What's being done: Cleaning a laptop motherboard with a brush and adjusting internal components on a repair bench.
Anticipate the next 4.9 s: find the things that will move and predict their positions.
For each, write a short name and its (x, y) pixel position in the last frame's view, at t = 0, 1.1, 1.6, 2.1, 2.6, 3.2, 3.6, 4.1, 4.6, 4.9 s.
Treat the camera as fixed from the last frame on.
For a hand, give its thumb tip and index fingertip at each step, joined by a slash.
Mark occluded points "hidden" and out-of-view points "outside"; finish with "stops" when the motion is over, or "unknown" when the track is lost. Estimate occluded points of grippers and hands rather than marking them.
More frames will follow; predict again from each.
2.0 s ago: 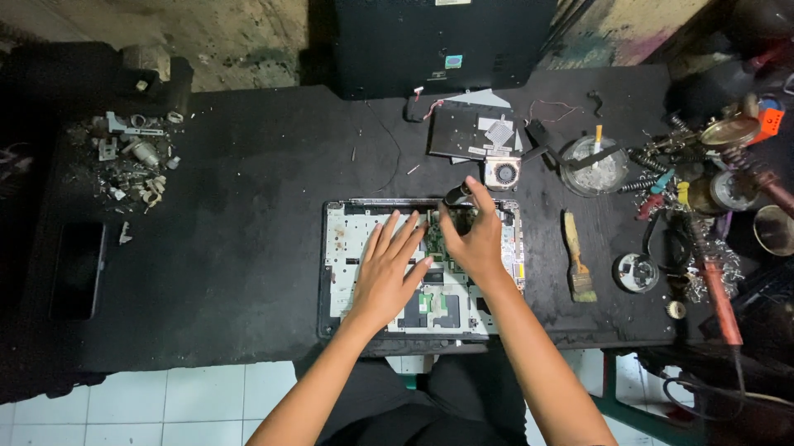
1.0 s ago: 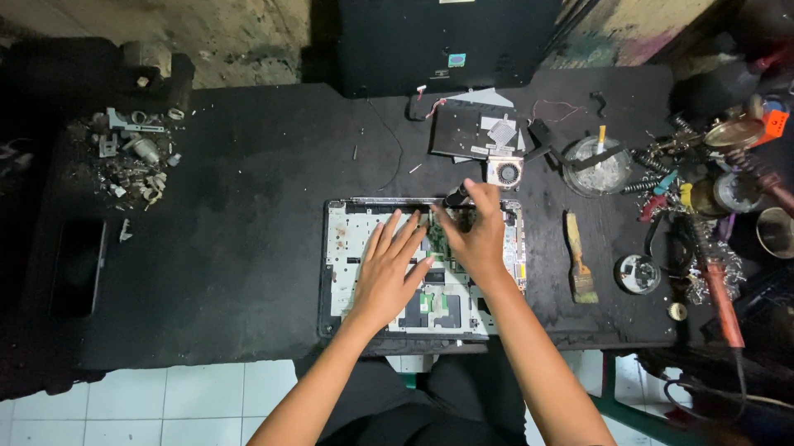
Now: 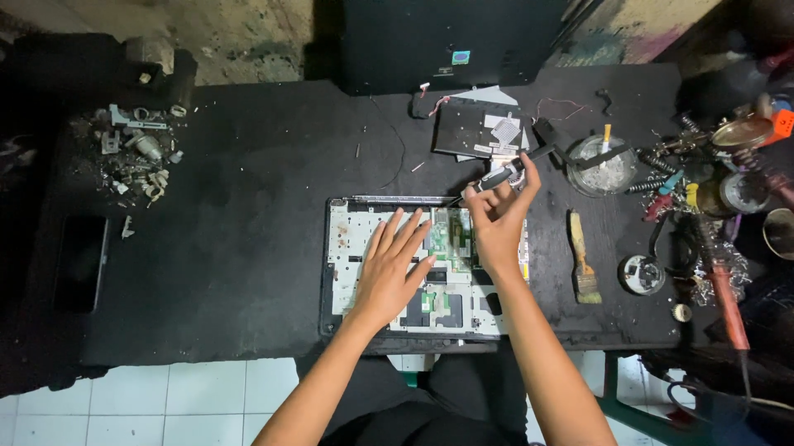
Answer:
black and silver screwdriver: (494, 178) (503, 176) (501, 175) (499, 183) (489, 259) (480, 262) (474, 267) stops
left hand: (436, 256)/(431, 223) (453, 136)/(454, 129) (462, 122)/(459, 116) (434, 260)/(440, 236) (440, 265)/(434, 231) (437, 264)/(433, 231) (431, 259)/(433, 230) stops
right hand: (475, 192)/(523, 159) (483, 185)/(530, 157) (481, 186)/(528, 157) (485, 190)/(530, 163) (474, 269)/(508, 243) (468, 271)/(495, 246) (463, 275)/(482, 255) (463, 277)/(486, 255) (463, 276)/(476, 256) (461, 278)/(476, 256)

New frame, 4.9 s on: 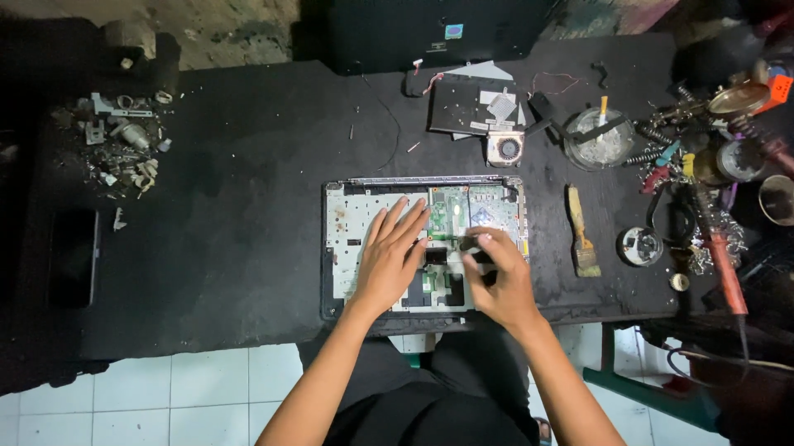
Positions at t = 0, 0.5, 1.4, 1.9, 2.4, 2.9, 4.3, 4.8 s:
black and silver screwdriver: (469, 243) (471, 245) (475, 245) (527, 239) (566, 261) (547, 256) (535, 269) (562, 261)
left hand: (428, 240)/(431, 212) (428, 242)/(430, 212) (429, 240)/(431, 211) (429, 239)/(430, 211) (474, 281)/(478, 275) (461, 214)/(458, 214) (469, 93)/(468, 96) (449, 210)/(449, 206)
right hand: (461, 257)/(476, 233) (464, 257)/(486, 234) (460, 255)/(489, 231) (502, 258)/(564, 232) (526, 271)/(609, 248) (508, 274)/(573, 245) (501, 283)/(554, 264) (523, 273)/(586, 251)

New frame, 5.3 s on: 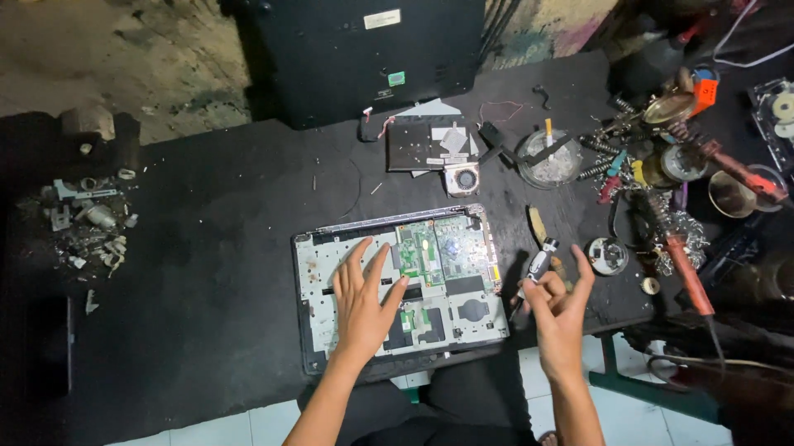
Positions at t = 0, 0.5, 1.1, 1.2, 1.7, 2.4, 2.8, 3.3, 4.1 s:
black and silver screwdriver: (537, 266) (498, 261) stops
wooden-handled paintbrush: (543, 239) (541, 239) (527, 240) (485, 246) (433, 231) (448, 221) (456, 215) (437, 238) (439, 236)
right hand: (530, 283)/(574, 247) (526, 257)/(555, 239) (512, 247)/(519, 240) (472, 253)/(478, 243) (424, 228)/(429, 226) (440, 220)/(440, 221) (447, 217)/(447, 212) (427, 240)/(423, 240) (428, 245)/(424, 247)

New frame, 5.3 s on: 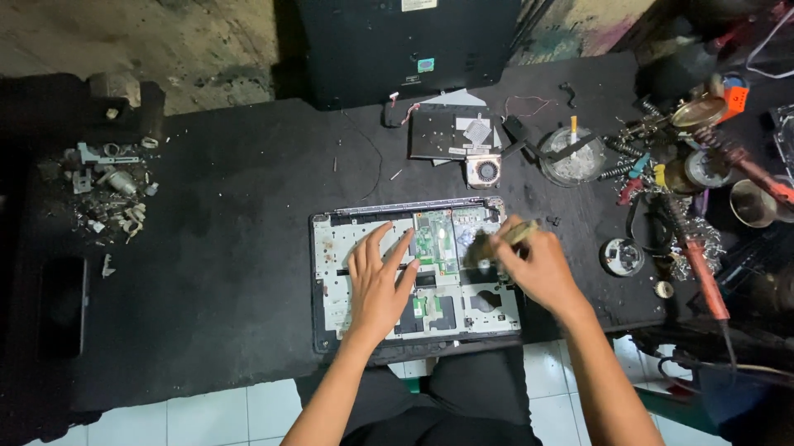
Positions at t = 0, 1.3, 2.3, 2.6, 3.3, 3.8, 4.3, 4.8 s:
wooden-handled paintbrush: (502, 240) (527, 285) (472, 280) (532, 248) (493, 212) (487, 204) (434, 208) (432, 228)
right hand: (493, 239)/(491, 245) (517, 280)/(519, 287) (461, 279)/(460, 282) (519, 243)/(522, 247) (473, 213)/(484, 219) (470, 209)/(485, 203) (421, 213)/(433, 197) (420, 230)/(437, 227)

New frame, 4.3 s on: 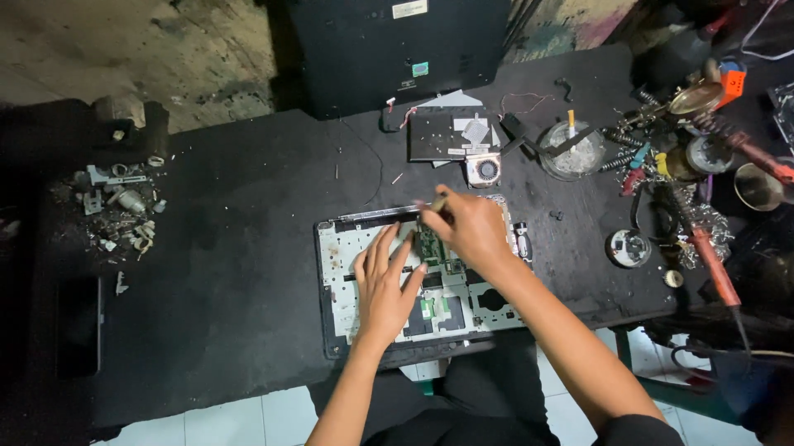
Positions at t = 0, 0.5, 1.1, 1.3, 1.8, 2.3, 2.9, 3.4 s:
wooden-handled paintbrush: (437, 208) (435, 228) (449, 254) (466, 246) (496, 267) (484, 226) (518, 230) (509, 236)
right hand: (423, 214)/(435, 198) (424, 231)/(440, 227) (445, 257)/(448, 254) (456, 256)/(458, 256) (485, 264)/(491, 269) (477, 226)/(484, 231) (506, 237)/(509, 242) (499, 235)/(503, 248)

